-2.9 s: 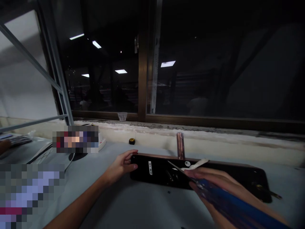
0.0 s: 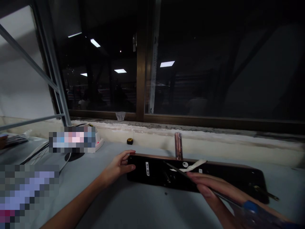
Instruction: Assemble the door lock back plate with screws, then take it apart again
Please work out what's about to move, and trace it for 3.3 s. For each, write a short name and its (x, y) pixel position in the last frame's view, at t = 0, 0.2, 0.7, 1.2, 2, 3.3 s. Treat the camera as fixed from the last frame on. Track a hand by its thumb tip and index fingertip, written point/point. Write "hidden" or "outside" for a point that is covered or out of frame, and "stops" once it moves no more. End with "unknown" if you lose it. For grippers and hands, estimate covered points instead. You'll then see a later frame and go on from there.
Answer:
blue-handled screwdriver: (245, 210) (238, 210) (235, 214) (229, 219) (214, 216) (241, 220)
left hand: (136, 167)/(136, 153) (136, 167)/(136, 153) (136, 166)/(136, 153) (136, 167)/(136, 153) (176, 176)/(179, 174) (164, 162)/(167, 161)
right hand: (199, 183)/(190, 178) (199, 183)/(189, 179) (198, 191)/(186, 183) (191, 194)/(181, 182) (194, 195)/(180, 184) (198, 185)/(190, 177)

